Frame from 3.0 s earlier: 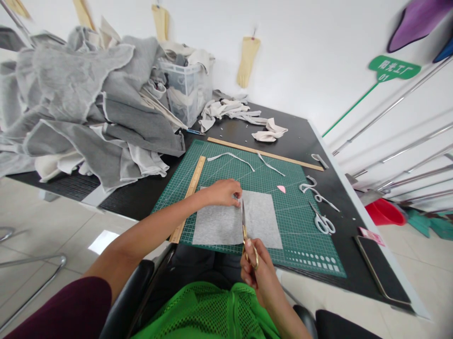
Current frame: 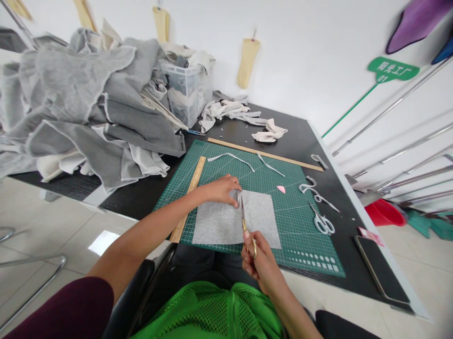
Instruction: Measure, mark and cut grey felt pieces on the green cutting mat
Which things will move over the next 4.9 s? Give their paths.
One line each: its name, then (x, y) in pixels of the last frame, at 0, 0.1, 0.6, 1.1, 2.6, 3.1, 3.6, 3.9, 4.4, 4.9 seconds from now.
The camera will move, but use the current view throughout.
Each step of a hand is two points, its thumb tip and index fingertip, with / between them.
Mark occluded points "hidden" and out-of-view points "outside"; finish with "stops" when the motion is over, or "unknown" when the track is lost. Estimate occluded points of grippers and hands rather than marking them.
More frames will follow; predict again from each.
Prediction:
gold-handled scissors: (245, 228) (245, 228) (244, 230) (244, 230) (245, 229) (244, 227) (244, 229) (244, 230) (243, 232) (246, 252)
rectangular grey felt piece: (236, 220) (236, 221) (236, 221) (237, 221) (236, 221) (236, 222) (236, 221) (236, 222) (236, 222) (237, 235)
left hand: (237, 208)/(242, 193) (237, 208)/(243, 193) (237, 208)/(243, 195) (238, 202)/(239, 195) (237, 203)/(241, 194) (237, 203)/(241, 195) (237, 203)/(241, 195) (236, 203)/(241, 194) (237, 204)/(244, 196) (238, 230)/(253, 215)
right hand: (246, 231)/(246, 243) (246, 231)/(246, 243) (244, 233)/(245, 245) (244, 233)/(245, 245) (247, 231)/(248, 245) (247, 229)/(248, 243) (247, 232)/(247, 246) (245, 234)/(246, 247) (246, 236)/(246, 248) (249, 260)/(246, 269)

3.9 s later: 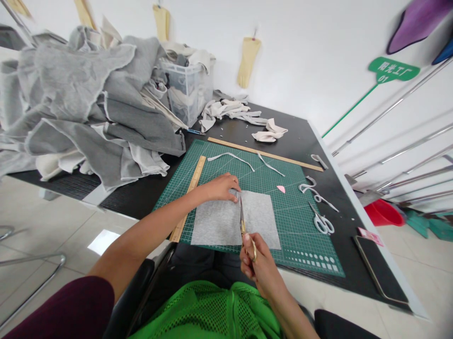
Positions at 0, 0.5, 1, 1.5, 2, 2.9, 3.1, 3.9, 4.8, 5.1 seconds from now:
gold-handled scissors: (243, 230) (243, 232) (245, 251) (247, 248) (246, 242) stops
rectangular grey felt piece: (236, 221) (236, 221) (237, 234) stops
left hand: (236, 203)/(241, 194) (237, 204)/(244, 196) (238, 230)/(253, 215) (239, 215)/(243, 207) (238, 212)/(246, 199) (239, 213)/(237, 207) (238, 214)/(238, 207) (239, 213)/(251, 209) stops
right hand: (245, 233)/(245, 247) (246, 235)/(246, 248) (249, 260)/(246, 269) (250, 255)/(246, 265) (248, 248)/(246, 258) (249, 247)/(247, 258) (249, 248)/(246, 259) stops

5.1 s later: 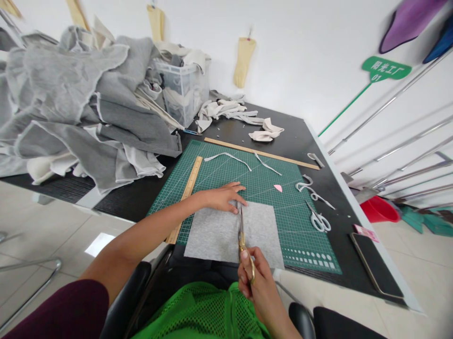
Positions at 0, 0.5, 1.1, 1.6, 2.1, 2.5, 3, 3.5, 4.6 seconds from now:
gold-handled scissors: (242, 244) (244, 241) (244, 233) (245, 235) (244, 236) (243, 237) (244, 231) stops
right hand: (244, 250)/(243, 261) (247, 246)/(245, 257) (247, 237)/(246, 250) (247, 239)/(247, 251) (246, 241)/(246, 252) (246, 242)/(244, 253) (246, 234)/(246, 246) (244, 237)/(244, 248) (244, 237)/(244, 248)

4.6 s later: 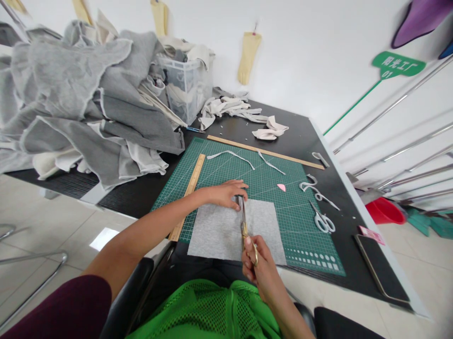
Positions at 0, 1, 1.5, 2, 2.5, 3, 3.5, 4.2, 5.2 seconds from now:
left hand: (237, 210)/(246, 203) (237, 208)/(246, 199) (240, 202)/(238, 201) stops

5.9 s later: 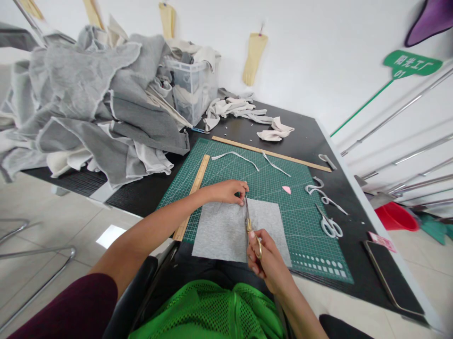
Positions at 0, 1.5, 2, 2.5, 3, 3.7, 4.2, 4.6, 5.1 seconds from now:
gold-handled scissors: (249, 227) (249, 221) (249, 222) (249, 221) (249, 219) (246, 219) (251, 220) (249, 219) (248, 218)
left hand: (242, 205)/(241, 203) (242, 205)/(239, 202) (241, 205)/(239, 202) (242, 205)/(238, 202) (242, 206)/(239, 202) (241, 206)/(238, 202) (245, 197)/(244, 196) stops
right hand: (250, 230)/(251, 241) (251, 223)/(252, 237) stops

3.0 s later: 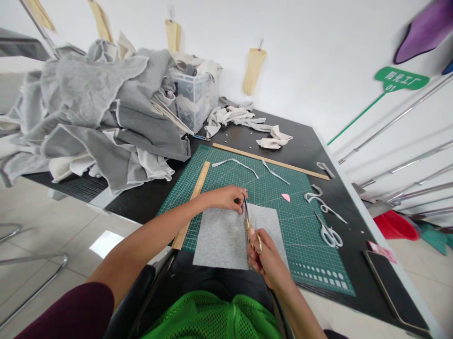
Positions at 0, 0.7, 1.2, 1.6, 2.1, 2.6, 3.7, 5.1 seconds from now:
left hand: (242, 214)/(238, 210) (241, 213)/(238, 210) (245, 205)/(244, 203) (242, 203)/(242, 205) stops

